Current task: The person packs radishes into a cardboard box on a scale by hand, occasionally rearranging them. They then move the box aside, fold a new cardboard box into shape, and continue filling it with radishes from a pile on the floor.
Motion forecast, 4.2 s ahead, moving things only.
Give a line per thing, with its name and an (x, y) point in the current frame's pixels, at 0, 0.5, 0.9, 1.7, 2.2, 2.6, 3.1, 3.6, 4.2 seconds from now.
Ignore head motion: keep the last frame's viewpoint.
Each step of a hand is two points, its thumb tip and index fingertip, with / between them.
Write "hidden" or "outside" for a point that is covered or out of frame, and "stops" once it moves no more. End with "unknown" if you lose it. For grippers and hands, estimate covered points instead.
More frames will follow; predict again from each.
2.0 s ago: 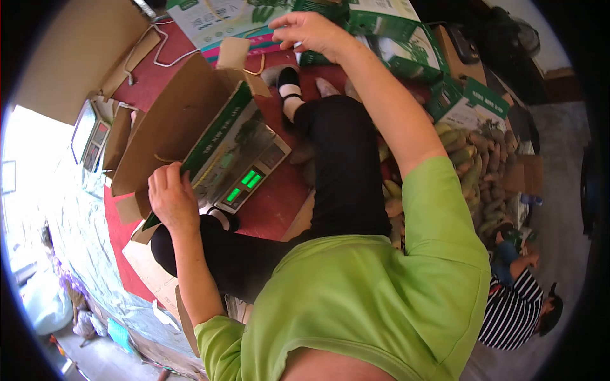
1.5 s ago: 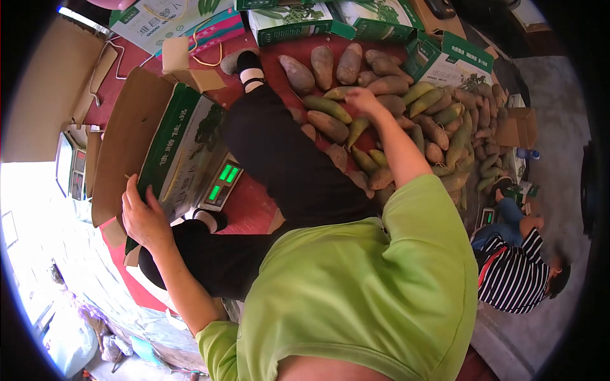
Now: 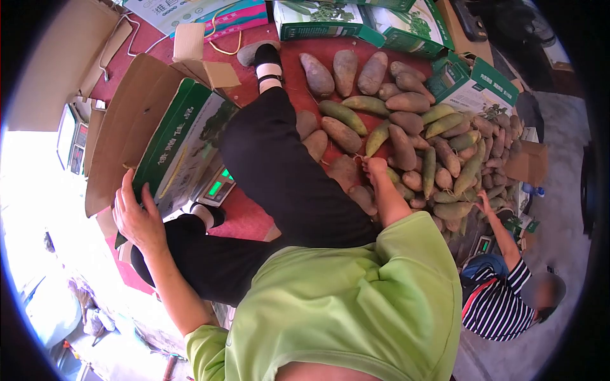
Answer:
yellow-green tapered radish: (377, 138) (378, 134) (302, 35) hidden hidden hidden hidden hidden hidden
brownish muddy radish: (388, 199) (388, 199) (388, 199) (388, 199) (388, 199) (388, 199) (382, 201) (369, 161) (111, 127)
left hand: (142, 185)/(129, 168) (143, 191)/(130, 176) (143, 192)/(131, 177) (142, 190)/(133, 180) (143, 188)/(134, 177) (143, 186)/(132, 176) (142, 188)/(133, 176) (143, 192)/(135, 183) (144, 193)/(135, 185)
right hand: (364, 157)/(363, 160) (398, 126)/(395, 130) (382, 35)/(373, 45) (148, 89)/(160, 83) (365, 130)/(366, 130) (394, 193)/(399, 191) (387, 185)/(400, 193) (375, 155)/(395, 137) (129, 129)/(100, 78)

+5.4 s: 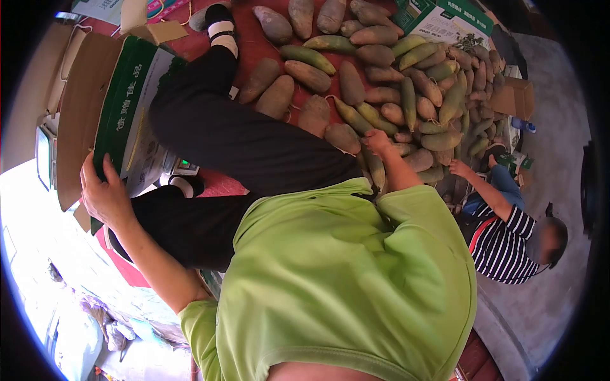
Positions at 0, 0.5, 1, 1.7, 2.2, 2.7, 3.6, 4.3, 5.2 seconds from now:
thick muddy radish: (342, 138) (340, 137) (334, 122) outside (64, 116) hidden hidden hidden hidden
olive green radish: (353, 116) (353, 116) (353, 116) (353, 116) (353, 116) (353, 116) hidden (351, 119) (348, 50)
left hand: (103, 155)/(92, 153) (103, 155)/(92, 152) (105, 160)/(97, 157) (114, 178)/(111, 179) (112, 174)/(109, 173) (108, 164)/(101, 158) (103, 151)/(98, 149) (101, 150)/(96, 150) (105, 162)/(100, 161)
right hand: (365, 141)/(363, 134) (338, 142)/(336, 115) (335, 138)/(338, 110) outside (85, 119)/(55, 88) (193, 0)/outside (330, 101)/(326, 95) (333, 95)/(333, 97) (372, 29)/(369, 39)

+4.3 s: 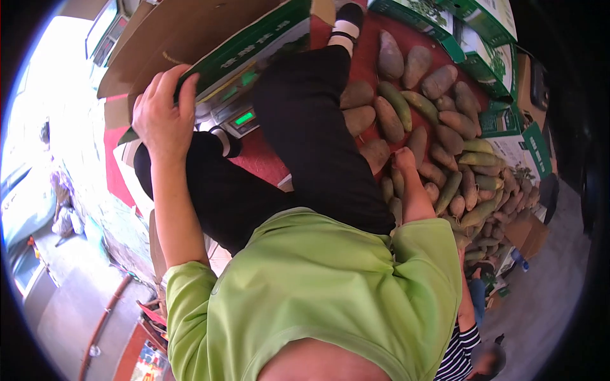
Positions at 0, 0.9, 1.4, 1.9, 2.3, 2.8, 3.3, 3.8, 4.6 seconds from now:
olive green radish: (397, 177) (444, 137) outside (241, 32) hidden hidden hidden hidden hidden
slender green radish: (397, 227) (397, 227) (397, 227) (397, 227) (397, 227) (397, 227) (398, 209) (399, 188) hidden
left hand: (193, 75)/(186, 70) (191, 91)/(184, 86) (193, 91)/(185, 84) (193, 87)/(186, 78) (197, 85)/(189, 75) (195, 80)/(187, 72) (195, 83)/(187, 75) (196, 88)/(186, 81) (194, 90)/(186, 80)
right hand: (397, 149)/(395, 150) (474, 138)/(467, 143) unknown

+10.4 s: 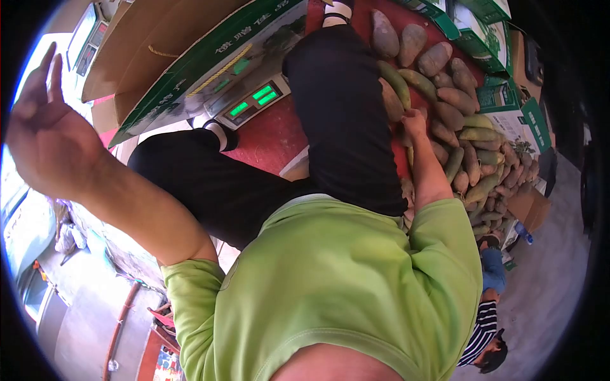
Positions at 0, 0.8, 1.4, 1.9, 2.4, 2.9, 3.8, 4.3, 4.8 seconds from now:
long green radish: (395, 83) (395, 83) (417, 80) (425, 74) outside (198, 41) stops
right hand: (401, 117)/(406, 111) (394, 92)/(405, 86) (396, 91)/(410, 87) (423, 84)/(435, 76) outside outside (404, 118)/(403, 110) (379, 131)/(381, 125) (391, 141)/(394, 137)

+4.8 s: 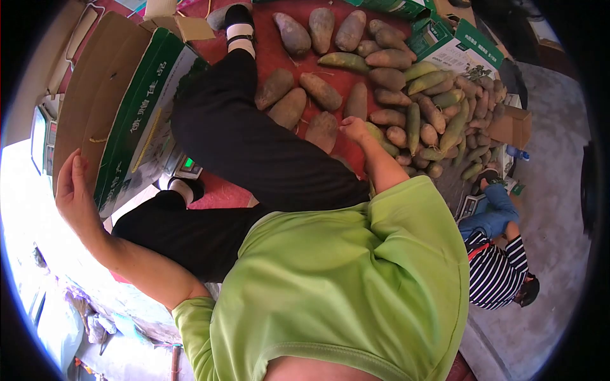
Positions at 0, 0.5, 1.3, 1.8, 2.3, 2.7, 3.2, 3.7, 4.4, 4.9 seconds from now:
long yellow-green radish: (381, 139) (381, 139) hidden hidden (369, 139) (365, 127) (338, 71) (76, 78) (134, 127) (134, 127)
left hand: (75, 158)/(77, 152) (74, 159)/(77, 153) (70, 160)/(71, 153) (71, 155)/(72, 150) (70, 161)/(69, 152) (66, 175)/(66, 169) (58, 179)/(57, 170) (55, 181)/(51, 174) (167, 344)/(166, 337) outside
right hand: (339, 128)/(342, 123) (343, 130)/(346, 126) (367, 132)/(369, 120) (362, 143)/(362, 135) (366, 145)/(368, 133) (362, 126)/(367, 116) (354, 70)/(366, 53) (81, 25)/(84, 6) (140, 20)/(147, 18) (136, 32)/(139, 32)

